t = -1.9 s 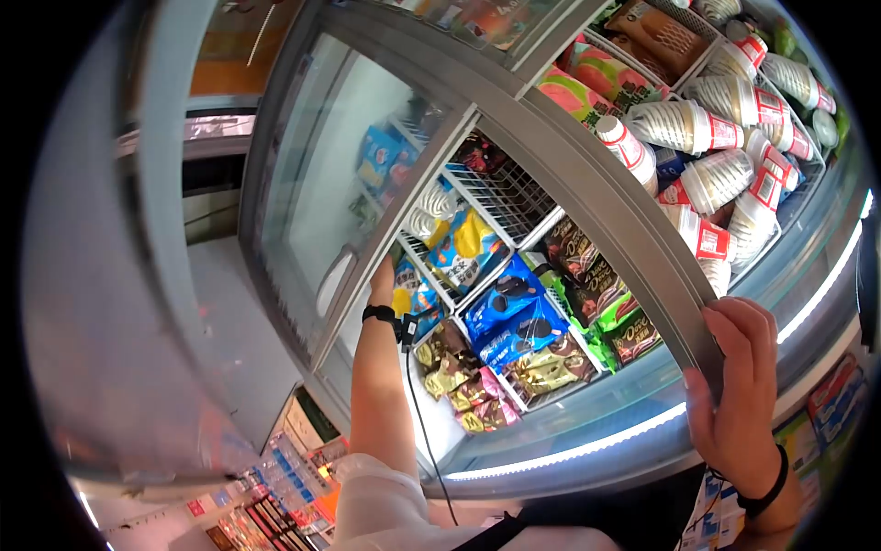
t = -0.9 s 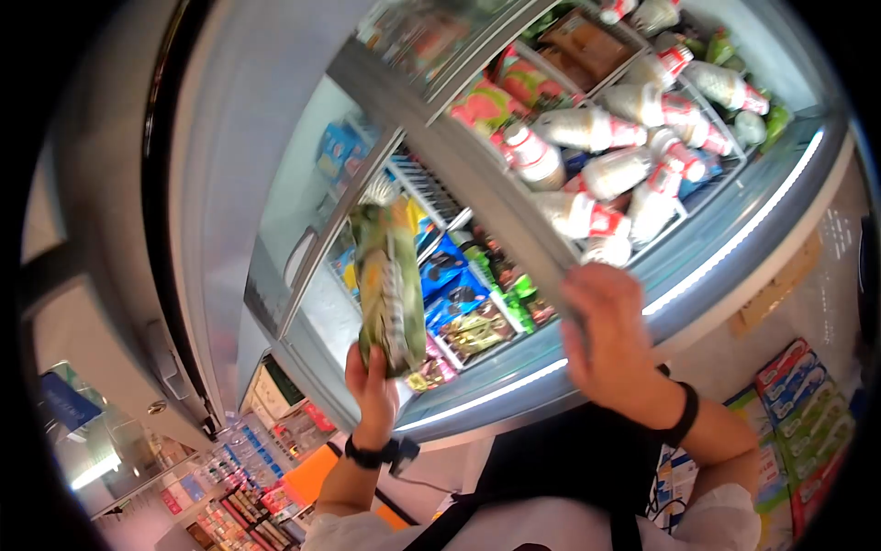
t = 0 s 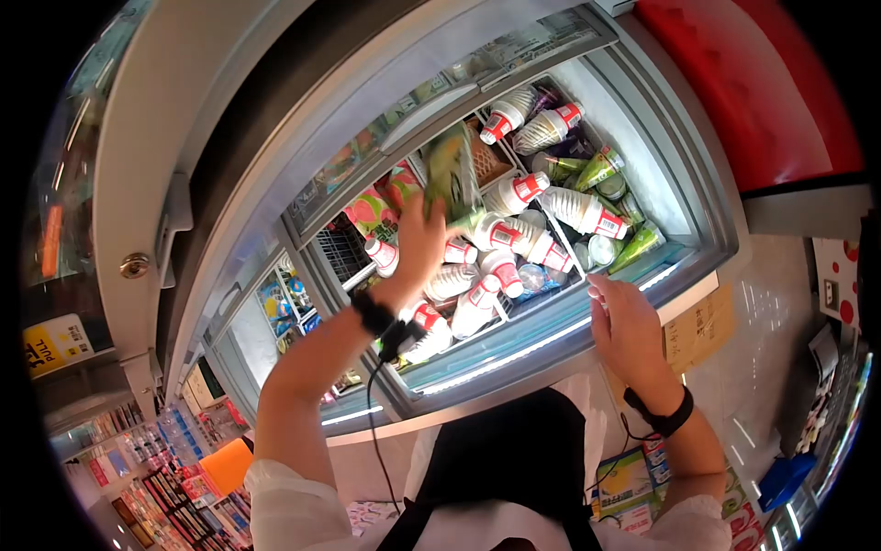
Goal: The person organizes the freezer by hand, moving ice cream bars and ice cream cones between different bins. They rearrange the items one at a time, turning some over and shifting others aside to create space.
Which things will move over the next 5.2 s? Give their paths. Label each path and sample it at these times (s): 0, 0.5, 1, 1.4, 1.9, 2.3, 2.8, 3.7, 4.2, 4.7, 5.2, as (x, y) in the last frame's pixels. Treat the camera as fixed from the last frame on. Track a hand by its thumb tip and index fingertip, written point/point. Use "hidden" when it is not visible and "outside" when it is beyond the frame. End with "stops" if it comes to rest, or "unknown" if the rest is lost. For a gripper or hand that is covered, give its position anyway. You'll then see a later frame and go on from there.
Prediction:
orange waffle ice cream packet: (487, 154) (487, 154) (472, 171) (451, 237) (497, 318) (504, 322) stops
orange waffle ice cream packet: hidden hidden hidden (451, 166) (453, 187) (437, 180) (546, 282) (549, 269) (549, 269) (549, 269) hidden
tan waffle ice cream packets: hidden hidden hidden hidden hidden hidden (385, 214) (485, 163) (467, 198) (573, 168) (573, 168)
left hand: (437, 199)/(436, 195) (438, 137)/(428, 137) (464, 161)/(469, 165) (450, 238)/(447, 232) (474, 328)/(475, 290) (442, 296)/(435, 276) (444, 332)/(440, 298) (408, 306)/(411, 292) (417, 301)/(419, 289) (443, 306)/(450, 295) (294, 338)/(299, 336)
right hand: (594, 305)/(596, 278) (591, 306)/(586, 284) (588, 255)/(585, 236) (469, 169)/(473, 174) (430, 148)/(429, 146) (429, 151)/(426, 148) (521, 223)/(541, 215) (463, 153)/(461, 150) (485, 184)/(475, 191) (602, 170)/(604, 164) (309, 371)/(308, 366)

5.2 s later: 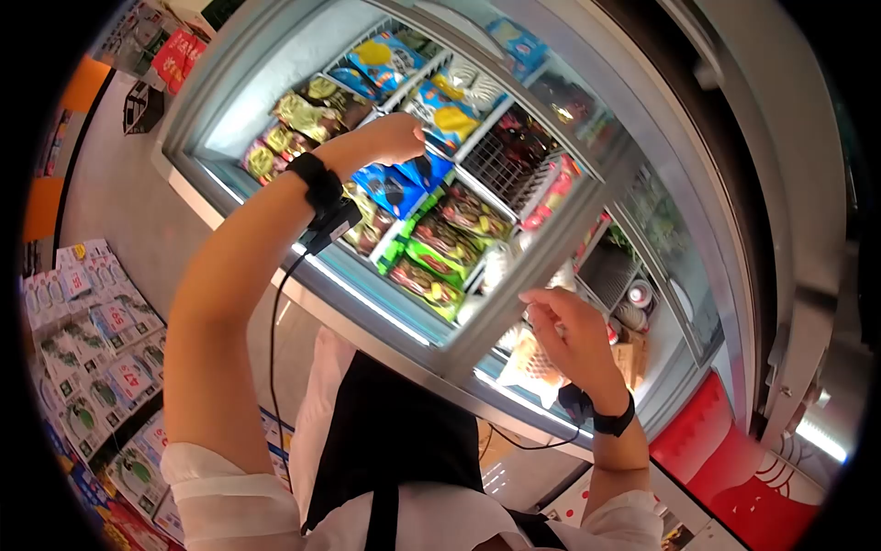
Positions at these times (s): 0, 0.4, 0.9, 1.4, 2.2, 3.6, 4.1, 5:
white swirl cone with red label: (461, 74) (461, 71) (461, 67) (471, 75) (420, 245) stops
blue and yellow taiyaki packet: (385, 61) (385, 61) (385, 61) (385, 61) (385, 61) (394, 64) (391, 64) (381, 38)
left hand: (420, 152)/(415, 153) (377, 64)/(378, 43) (435, 76)/(438, 69) (456, 73)/(455, 80) (370, 190)/(371, 188) (382, 51)/(374, 47) (395, 58)/(373, 52) (379, 38)/(364, 40)
right hand: (538, 311)/(532, 297) (504, 221)/(506, 209) (510, 216)/(508, 206) (509, 215)/(506, 206) (497, 220)/(496, 209) (503, 222)/(501, 212) (501, 218)/(499, 207) (501, 212)/(501, 203)

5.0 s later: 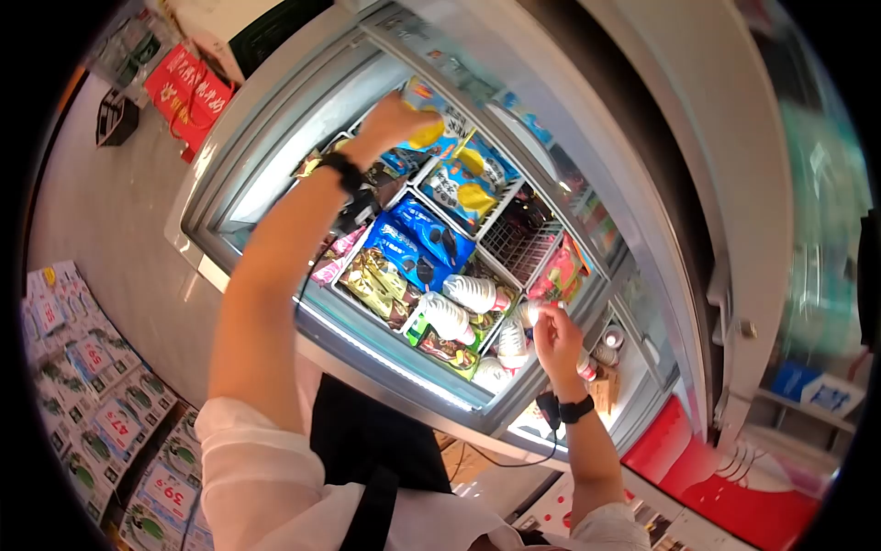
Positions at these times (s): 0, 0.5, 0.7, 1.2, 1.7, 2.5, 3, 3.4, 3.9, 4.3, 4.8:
blue and yellow taiyaki packet: (431, 120) (611, 395) (604, 378) (583, 317) (577, 314) hidden hidden hidden hidden hidden hidden
left hand: (433, 124)/(408, 114) (620, 417)/(612, 379) (588, 390)/(597, 357) (572, 382)/(586, 362) (569, 375)/(583, 361) (559, 310)/(564, 301) (402, 136)/(395, 127) (396, 135)/(391, 128) (408, 124)/(394, 123) (421, 128)/(402, 117) (423, 130)/(397, 112)
right hand: (541, 316)/(542, 309) (622, 406)/(612, 385) (622, 384)/(611, 379) (584, 317)/(587, 318) (579, 306)/(577, 308) (598, 316)/(594, 309) (559, 364)/(556, 357) (535, 343)/(532, 339) stops

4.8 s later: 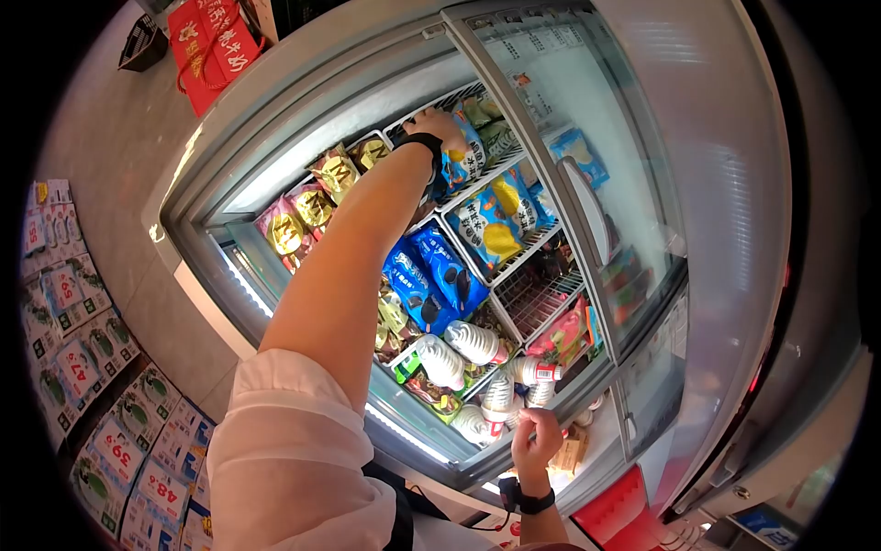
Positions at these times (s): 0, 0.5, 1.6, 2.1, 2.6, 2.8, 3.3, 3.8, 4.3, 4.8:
blue and yellow taiyaki packet: (463, 149) (458, 152) (576, 445) (572, 426) (568, 375) (569, 369) hidden hidden hidden hidden
blue and yellow taiyaki packet: hidden hidden (606, 505) (530, 311) (503, 258) (513, 267) (582, 480) (592, 411) (586, 386) (597, 412)
left hand: (468, 152)/(443, 121) (469, 148)/(436, 128) (589, 471)/(589, 436) (477, 323)/(485, 285) (451, 256)/(450, 228) (465, 257)/(470, 235) (546, 448)/(546, 433) (594, 455)/(595, 442) (585, 433)/(590, 426) (574, 413)/(578, 407)
right hand: (530, 417)/(527, 413) (531, 417)/(527, 412) (585, 474)/(579, 450) (587, 444)/(581, 445) (577, 381)/(574, 380) (576, 384)/(578, 384) (592, 444)/(593, 425) (592, 401)/(593, 399) (567, 388)/(560, 370) (570, 404)/(570, 396)

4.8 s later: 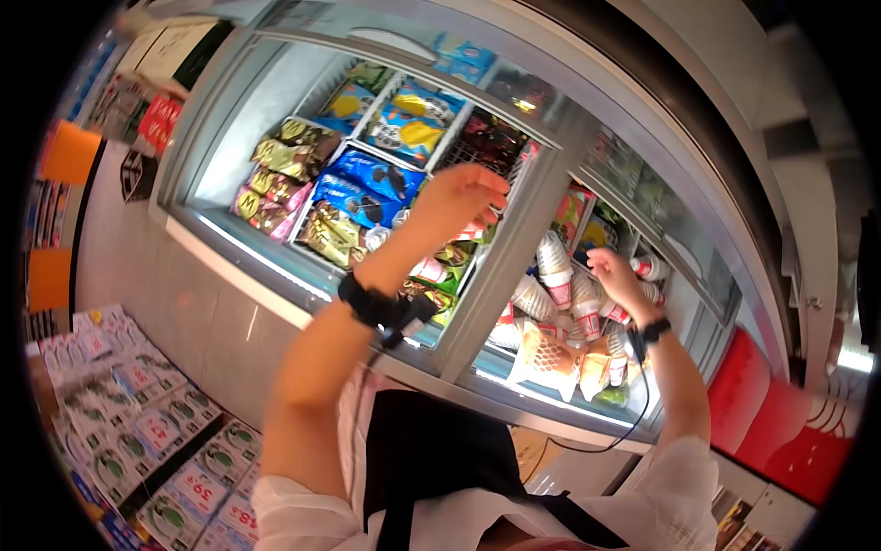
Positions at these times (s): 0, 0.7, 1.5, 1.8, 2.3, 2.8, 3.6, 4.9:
blue and yellow taiyaki packet: (347, 106) (346, 100) (373, 115) (345, 102) (357, 111) (352, 104) (492, 278) (614, 295)
left hand: (492, 193)/(503, 191) (325, 113)/(328, 113) (352, 108)/(351, 106) (327, 94)/(327, 95) (328, 106)/(330, 108) (333, 99)/(336, 99) (471, 216)/(457, 205) (601, 303)/(592, 296)
right hand: (594, 263)/(590, 254) (443, 263)/(437, 249) (442, 259)/(434, 244) (444, 261)/(437, 245) (445, 268)/(436, 249) (438, 255)/(430, 240) (548, 300)/(542, 279) (636, 314)/(629, 309)

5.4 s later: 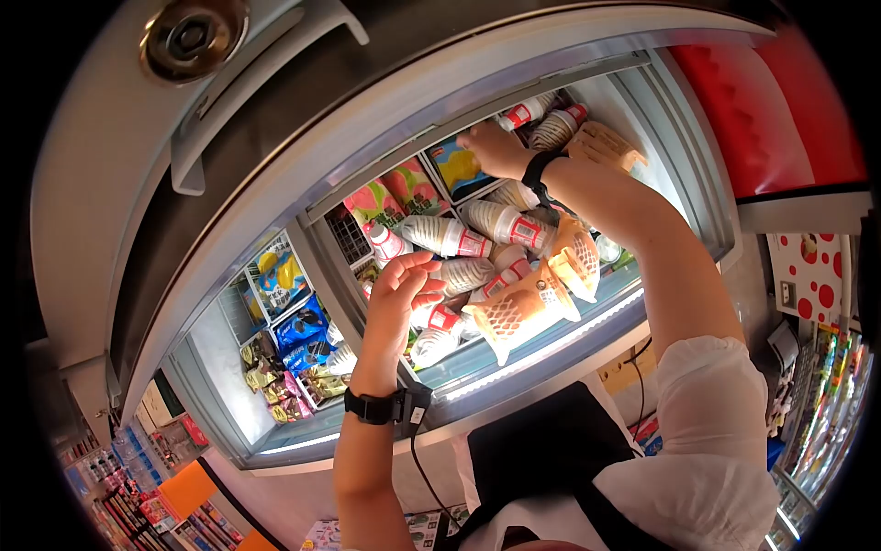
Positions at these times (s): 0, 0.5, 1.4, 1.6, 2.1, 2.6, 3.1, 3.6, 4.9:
orange waffle ice cream packet: (575, 256) (575, 256) (460, 214) (458, 217) (459, 162) (468, 159) stops
blue and yellow taiyaki packet: (461, 163) (467, 157) (486, 152) (486, 152) (491, 142) (494, 136) (496, 139) hidden (508, 147)
left hand: (422, 267)/(428, 255) (429, 267)/(437, 255) (438, 213)/(461, 199) (433, 226)/(448, 204) (446, 228)/(439, 212) (455, 228)/(455, 212) (463, 229)/(465, 217) (468, 233)/(472, 220) (464, 226)/(465, 217)
right hand: (482, 157)/(467, 144) (468, 170)/(456, 167) (506, 240)/(468, 188) (505, 213)/(485, 174) (458, 174)/(468, 141) (508, 149)/(512, 132) (529, 167)/(523, 157) (470, 142)/(476, 121) (508, 144)/(512, 128)

